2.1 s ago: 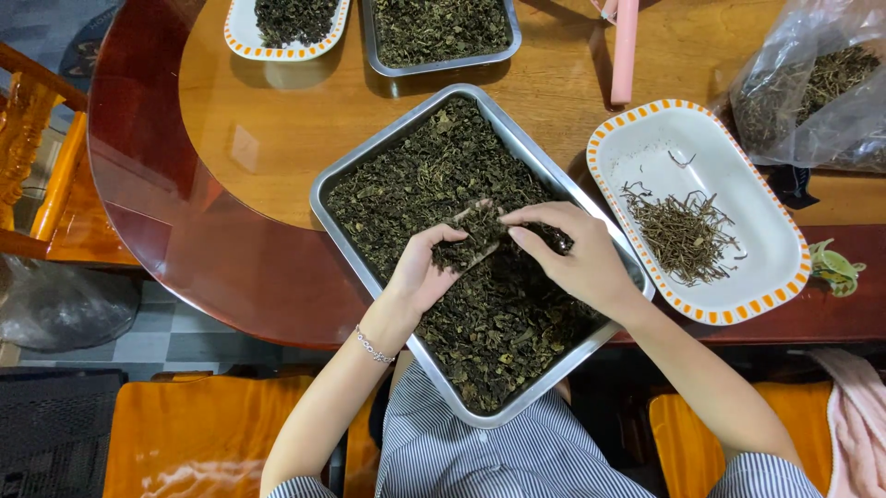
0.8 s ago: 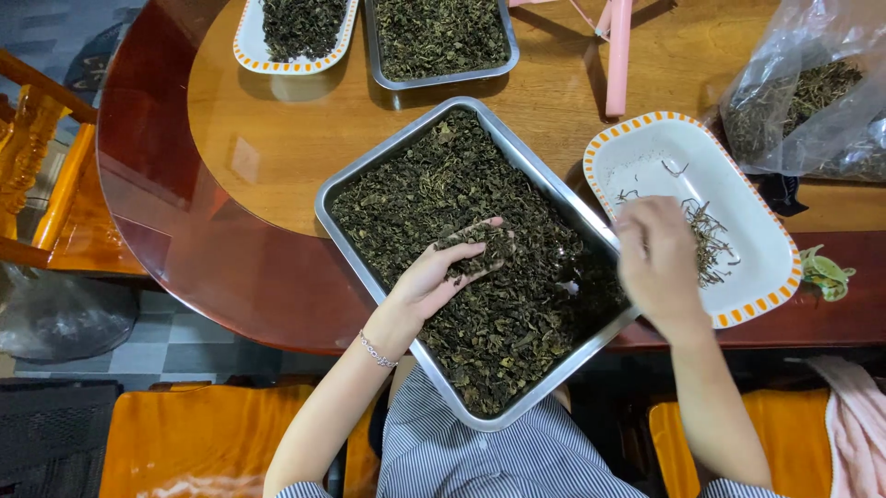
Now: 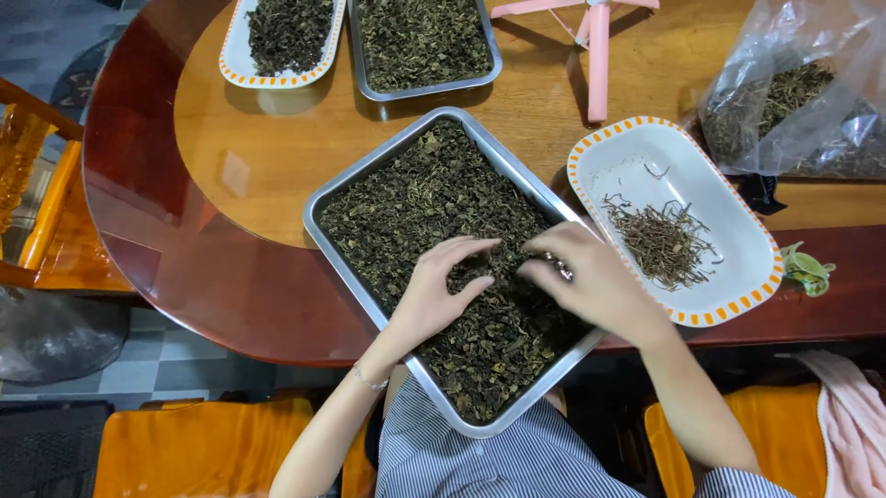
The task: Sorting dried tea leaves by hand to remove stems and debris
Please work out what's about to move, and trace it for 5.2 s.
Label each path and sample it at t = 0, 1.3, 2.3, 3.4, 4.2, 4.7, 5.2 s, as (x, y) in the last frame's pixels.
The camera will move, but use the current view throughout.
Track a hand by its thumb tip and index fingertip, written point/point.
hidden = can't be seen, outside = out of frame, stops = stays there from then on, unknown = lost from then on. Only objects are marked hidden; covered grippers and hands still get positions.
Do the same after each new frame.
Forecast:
handful of dried tea leaves: hidden (461, 261) (447, 286) stops
left hand: (492, 283)/(498, 243) (476, 280)/(459, 241) (444, 252)/(465, 251) (435, 270)/(456, 261) (428, 277)/(448, 263) (438, 269)/(462, 251) (436, 269)/(459, 252)
right hand: (529, 265)/(529, 248) (451, 274)/(450, 241) (466, 234)/(456, 230) (459, 261)/(460, 255) (471, 263)/(474, 264) (478, 265)/(479, 268) (483, 274)/(475, 265)

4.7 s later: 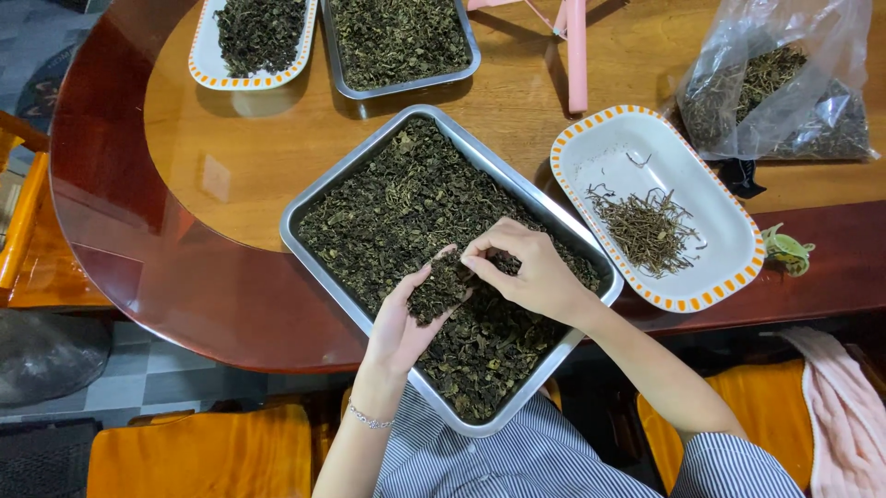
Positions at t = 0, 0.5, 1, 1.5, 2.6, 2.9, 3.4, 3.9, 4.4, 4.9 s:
left hand: (427, 267)/(450, 248) (424, 267)/(447, 248) (426, 268)/(449, 250) (426, 265)/(448, 247) (430, 268)/(460, 251) (433, 267)/(462, 251) (434, 267)/(464, 249) (431, 270)/(460, 252) (431, 266)/(458, 250) (426, 270)/(452, 265)
right hand: (467, 261)/(468, 264) (472, 270)/(464, 261) (473, 263)/(475, 269) (465, 273)/(471, 283) (588, 187)/(590, 182) (645, 165)/(648, 173) (655, 158)/(643, 163) (458, 301)/(453, 284) (464, 280)/(458, 264) (454, 284)/(455, 279)

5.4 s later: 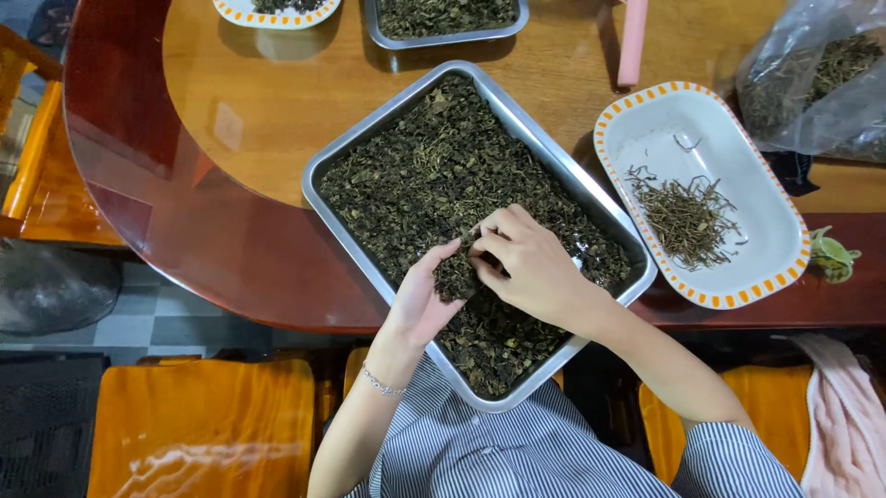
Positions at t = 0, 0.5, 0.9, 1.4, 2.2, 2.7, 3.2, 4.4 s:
handful of dried tea leaves: (455, 275) (456, 274) (460, 266) (461, 268) (462, 249) (466, 247) (468, 260) (466, 267)
left hand: (460, 240)/(484, 239) (463, 242)/(486, 239) (462, 242)/(487, 229) (455, 251)/(471, 237) (427, 222)/(471, 209) (465, 276)/(472, 210) (470, 275)/(473, 232) (461, 259)/(476, 223)
right hand: (475, 261)/(479, 255) (475, 265)/(483, 259) (484, 264)/(490, 266) (483, 260)/(478, 261) (606, 197)/(617, 178) (591, 221)/(588, 215) (485, 227)/(478, 226) (490, 231)/(496, 231)

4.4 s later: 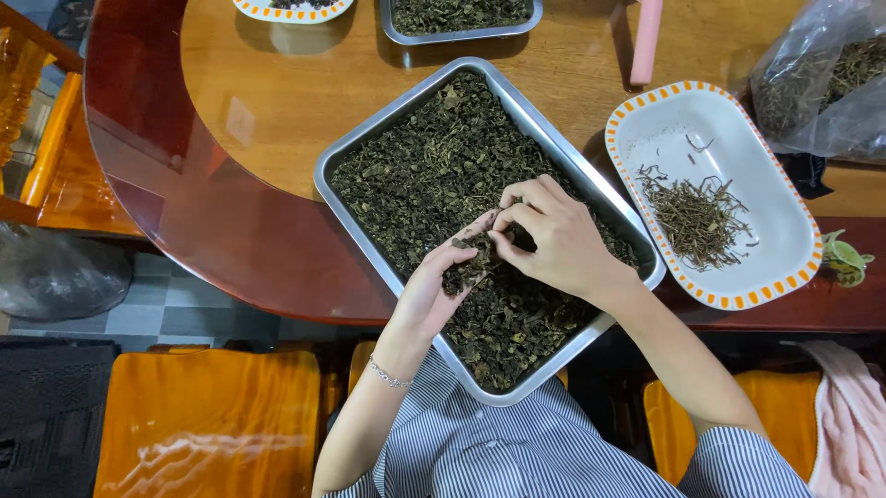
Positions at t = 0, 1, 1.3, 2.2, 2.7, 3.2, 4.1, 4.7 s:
handful of dried tea leaves: hidden hidden hidden (509, 265) (510, 247) (506, 238) (507, 266) (508, 268)
left hand: (467, 254)/(482, 219) (466, 227)/(490, 208) (489, 241)/(492, 206) (493, 317)/(482, 232) (527, 284)/(498, 216) (508, 253)/(492, 204) (466, 264)/(468, 227) (477, 246)/(489, 219)
right hand: (497, 227)/(503, 227) (714, 187)/(727, 202) (573, 267)/(563, 259) (532, 287)/(541, 226) (498, 248)/(502, 214) (520, 213)/(515, 200) (538, 249)/(535, 221) (519, 269)/(514, 243)

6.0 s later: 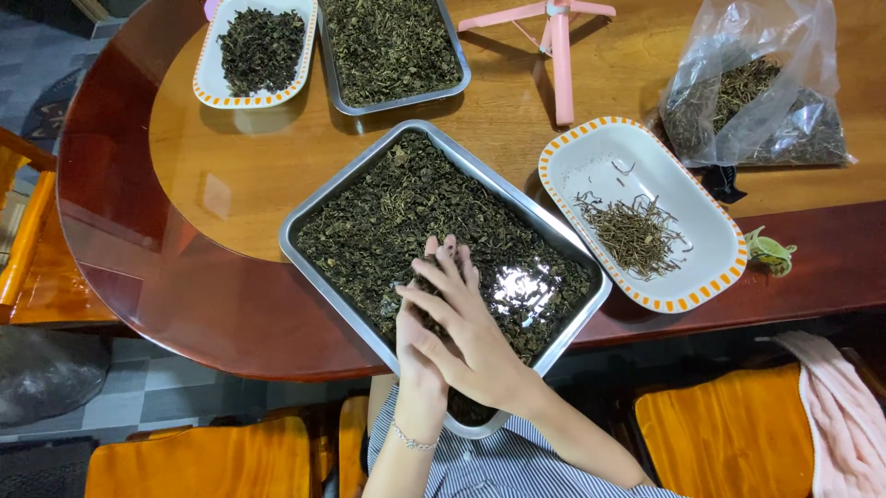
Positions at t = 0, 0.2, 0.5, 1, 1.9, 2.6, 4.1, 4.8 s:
left hand: (414, 278)/(425, 260) (409, 277)/(419, 257) (425, 288)/(437, 257) (419, 298)/(427, 258) (432, 272)/(457, 240) (431, 267)/(459, 239) (428, 273)/(447, 243) (430, 279)/(445, 247)
right hand: (408, 336)/(394, 289) (400, 346)/(387, 304) (421, 323)/(409, 289) (424, 330)/(415, 306) (445, 318)/(440, 313) (440, 329)/(441, 321) (442, 324)/(442, 307) (443, 315)/(438, 303)

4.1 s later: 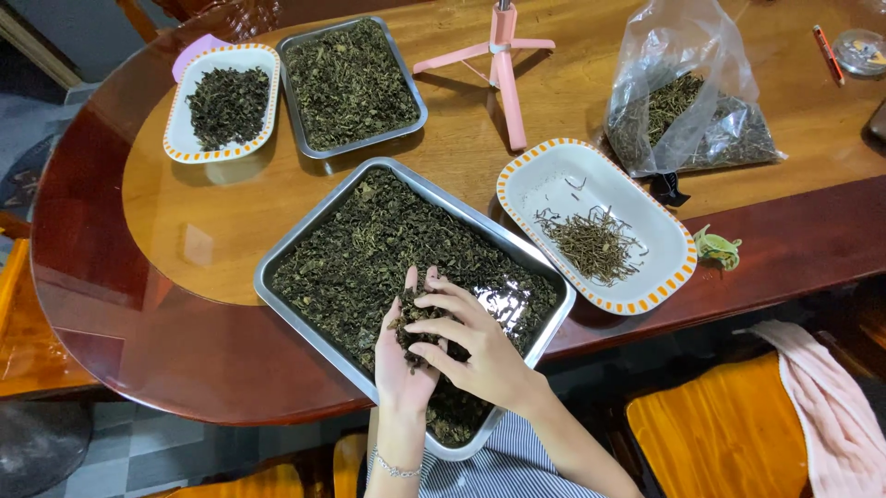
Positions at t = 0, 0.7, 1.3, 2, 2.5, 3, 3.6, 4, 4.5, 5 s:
right hand: (411, 345)/(410, 329) (412, 337)/(406, 326) (440, 319)/(416, 314) (416, 342)/(410, 323) (432, 310)/(428, 292) (443, 293)/(445, 275) (450, 287)/(446, 272) (435, 300)/(433, 293) (435, 296)/(433, 294) (437, 305)/(444, 301)

